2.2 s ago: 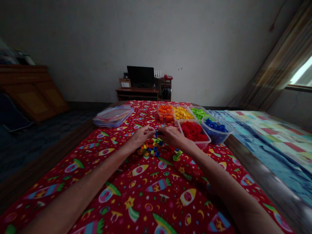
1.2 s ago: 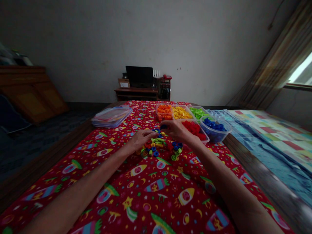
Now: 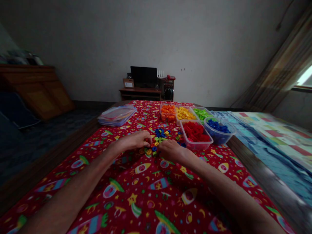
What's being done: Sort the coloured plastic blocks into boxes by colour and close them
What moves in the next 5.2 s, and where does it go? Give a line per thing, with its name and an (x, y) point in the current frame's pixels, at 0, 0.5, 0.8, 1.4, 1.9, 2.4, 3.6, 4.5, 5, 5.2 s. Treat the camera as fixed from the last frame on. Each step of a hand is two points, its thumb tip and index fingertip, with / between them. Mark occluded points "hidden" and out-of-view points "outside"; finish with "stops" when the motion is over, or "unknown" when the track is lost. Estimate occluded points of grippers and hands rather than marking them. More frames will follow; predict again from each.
pile of mixed coloured blocks: (157, 141) (157, 141) (157, 141) (157, 141) (165, 143) (160, 142) (161, 145) (164, 145) stops
small blue plastic block: (155, 150) (167, 133) (175, 123) (222, 115) hidden hidden hidden hidden hidden hidden
left hand: (148, 145)/(151, 146) (146, 146)/(149, 149) (147, 141)/(148, 142) (144, 142)/(146, 139) (155, 160)/(159, 139) (155, 143)/(159, 137) (158, 143)/(160, 138) (158, 135)/(158, 131) (155, 128)/(157, 130) (149, 128)/(150, 129)

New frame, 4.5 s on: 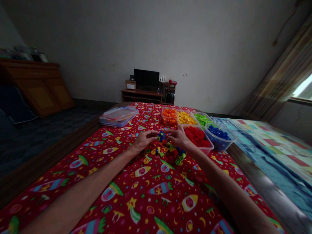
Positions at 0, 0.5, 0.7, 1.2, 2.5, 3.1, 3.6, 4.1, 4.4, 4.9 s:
left hand: (159, 138)/(159, 134) (158, 131)/(159, 133) (150, 131)/(152, 132) (151, 134)/(152, 134) (143, 134)/(145, 128) (143, 135)/(143, 128) (144, 135)/(145, 129) (144, 136)/(147, 130) (144, 136)/(148, 131) (146, 136)/(149, 133)
right hand: (168, 137)/(162, 133) (168, 136)/(164, 136) (184, 122)/(180, 122) (197, 112)/(197, 111) (157, 135)/(156, 137) (164, 115)/(163, 116) unknown

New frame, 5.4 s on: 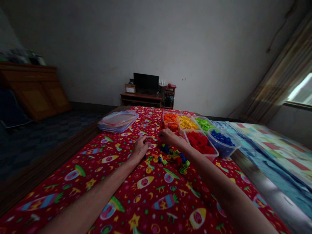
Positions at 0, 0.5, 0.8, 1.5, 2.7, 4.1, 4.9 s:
small blue plastic block: (160, 135) (212, 125) hidden hidden hidden hidden hidden
long blue plastic block: hidden hidden hidden (164, 147) hidden (159, 139) (206, 116)
left hand: (147, 143)/(152, 139) (148, 143)/(152, 139) (148, 143)/(152, 139) (159, 149)/(163, 149) (160, 146)/(158, 147) (163, 142)/(158, 139) (154, 140)/(155, 138)
right hand: (162, 137)/(160, 139) (213, 126)/(210, 126) (205, 126)/(201, 128) (171, 145)/(169, 144) (174, 141)/(172, 140) (161, 140)/(159, 141) (208, 120)/(206, 119)

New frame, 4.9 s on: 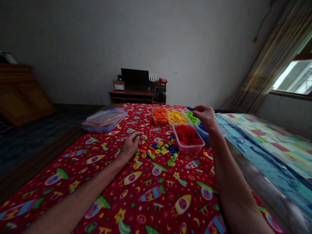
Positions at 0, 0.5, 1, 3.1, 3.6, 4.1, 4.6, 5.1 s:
red plastic block: (168, 155) (168, 155) (168, 155) hidden hidden hidden (181, 128) hidden
left hand: (141, 136)/(143, 135) (137, 139)/(141, 135) (137, 140)/(141, 135) (155, 150)/(157, 149) (151, 145)/(154, 143) (141, 142)/(144, 140) stops
right hand: (193, 112)/(191, 111) (194, 115)/(189, 116) (153, 139)/(153, 138) (168, 142)/(167, 144) (165, 142)/(162, 144) (161, 147)/(159, 149) (183, 127)/(180, 126) (184, 123)/(181, 124)

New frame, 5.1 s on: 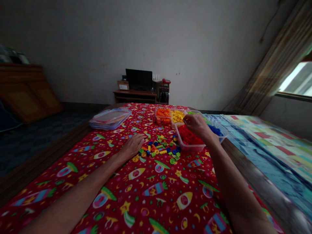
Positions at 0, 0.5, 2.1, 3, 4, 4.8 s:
pile of mixed coloured blocks: (158, 149) (158, 149) (158, 147) (152, 147) (150, 151) (155, 147)
left hand: (144, 140)/(147, 138) (144, 140)/(147, 138) (156, 140)/(158, 140) (145, 141)/(149, 141) (149, 143)/(151, 142) (154, 144)/(155, 142)
right hand: (187, 123)/(183, 124) (168, 140)/(165, 137) (172, 135)/(168, 136) (169, 143)/(166, 144) (156, 141)/(150, 138) (164, 139)/(161, 138)

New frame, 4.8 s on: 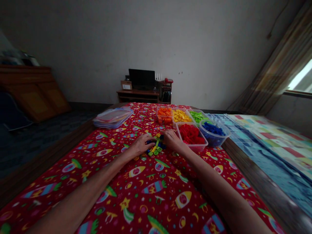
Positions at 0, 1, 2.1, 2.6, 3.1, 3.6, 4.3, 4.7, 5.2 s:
blue plastic block: hidden (185, 125) (187, 131) (191, 129) (219, 118) hidden hidden hidden hidden
left hand: (154, 143)/(156, 141) (151, 142)/(152, 142) (150, 142)/(152, 142) (149, 141)/(152, 142) (150, 141)/(153, 142) (144, 146)/(148, 142) (148, 139)/(149, 136) (155, 134)/(154, 134) (145, 136)/(146, 136)
right hand: (165, 139)/(162, 137) (190, 124)/(186, 125) (187, 134)/(182, 133) (193, 131)/(190, 128) (216, 119)/(216, 120) (165, 136)/(164, 139) (165, 140)/(159, 138) (159, 139)/(155, 139) (162, 144)/(159, 148)

